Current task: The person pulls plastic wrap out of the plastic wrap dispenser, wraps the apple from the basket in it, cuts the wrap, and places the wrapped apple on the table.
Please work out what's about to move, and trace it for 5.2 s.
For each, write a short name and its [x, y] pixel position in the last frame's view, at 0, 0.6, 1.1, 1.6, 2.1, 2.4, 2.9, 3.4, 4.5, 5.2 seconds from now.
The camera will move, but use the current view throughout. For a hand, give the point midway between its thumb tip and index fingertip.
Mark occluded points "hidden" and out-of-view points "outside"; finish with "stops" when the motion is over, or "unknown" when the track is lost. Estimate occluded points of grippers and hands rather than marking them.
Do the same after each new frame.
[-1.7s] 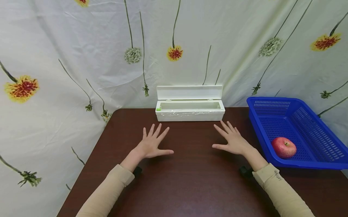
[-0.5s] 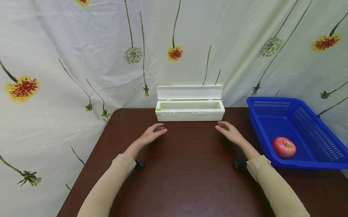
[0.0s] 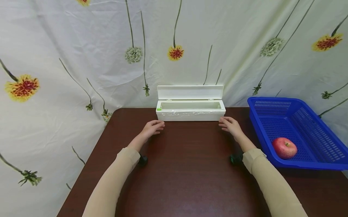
clear plastic wrap sheet: [191, 113] [191, 113] [191, 112] [191, 112] [191, 113] [191, 114] [191, 115] [191, 116] [191, 118] [191, 120]
left hand: [157, 122] [157, 117] [157, 115] [158, 115] [157, 118] [157, 118] [157, 119] [156, 121] [155, 124] [154, 127]
right hand: [214, 117] [214, 114] [213, 112] [212, 112] [212, 114] [213, 116] [214, 118] [214, 120] [214, 123] [215, 125]

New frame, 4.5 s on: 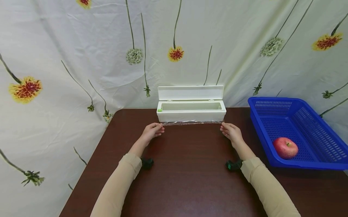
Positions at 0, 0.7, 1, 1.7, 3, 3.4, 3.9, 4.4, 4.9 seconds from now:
clear plastic wrap sheet: [192, 119] [192, 120] [192, 121] [192, 122] [192, 123] [192, 124] stops
left hand: [156, 125] [155, 127] [155, 128] [155, 130] [154, 134] [154, 136] [154, 137] [152, 139] [152, 141]
right hand: [215, 123] [216, 126] [215, 127] [216, 129] [218, 132] [218, 134] [219, 136] [219, 138] [220, 139]

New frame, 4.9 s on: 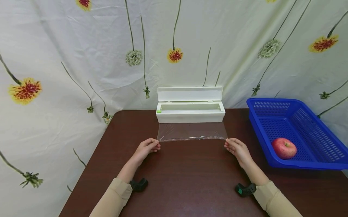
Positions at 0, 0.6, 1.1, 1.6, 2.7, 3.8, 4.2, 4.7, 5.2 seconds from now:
clear plastic wrap sheet: [191, 127] [191, 128] [192, 129] [192, 129] [192, 131] [192, 133] [192, 134] stops
left hand: [152, 142] [151, 144] [151, 146] [151, 148] [150, 152] [150, 157] [150, 158] [149, 160] [149, 162]
right hand: [219, 140] [220, 142] [220, 144] [220, 146] [221, 150] [223, 154] [224, 156] [225, 158] [225, 160]

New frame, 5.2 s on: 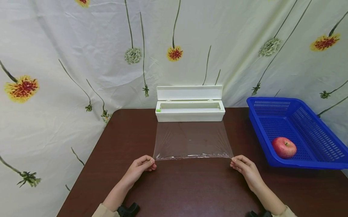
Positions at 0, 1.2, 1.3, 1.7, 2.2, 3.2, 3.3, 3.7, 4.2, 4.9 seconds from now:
left hand: [148, 161] [150, 161] [150, 160] [151, 159] [152, 157] [154, 154] stops
right hand: [225, 159] [224, 159] [223, 158] [222, 156] [220, 152] [221, 149] [221, 149] [224, 144] [233, 135] [256, 129]

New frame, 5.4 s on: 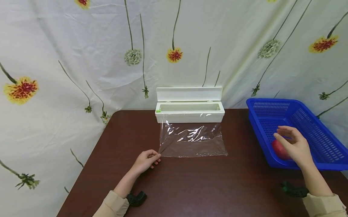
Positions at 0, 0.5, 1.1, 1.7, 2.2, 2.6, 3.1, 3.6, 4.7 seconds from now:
red apple: [282, 149] [282, 149] [282, 149] [282, 149] [284, 149] [285, 148] [284, 142] [286, 136] [268, 126]
right hand: [268, 131] [273, 133] [271, 138] [272, 139] [271, 143] [271, 143] [272, 137] [272, 132] [254, 120]

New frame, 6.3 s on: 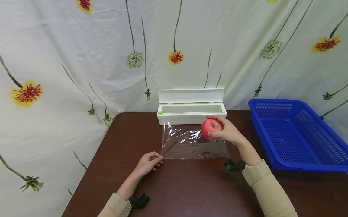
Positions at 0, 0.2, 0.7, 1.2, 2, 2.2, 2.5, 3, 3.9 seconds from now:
clear plastic wrap sheet: hidden [193, 138] [189, 137] [186, 137] stops
red apple: [212, 129] [208, 131] [201, 136] [197, 142] [194, 143] stops
right hand: [201, 125] [197, 127] [190, 133] [186, 138] [185, 139] [185, 139] [185, 139] [185, 139] [194, 143]

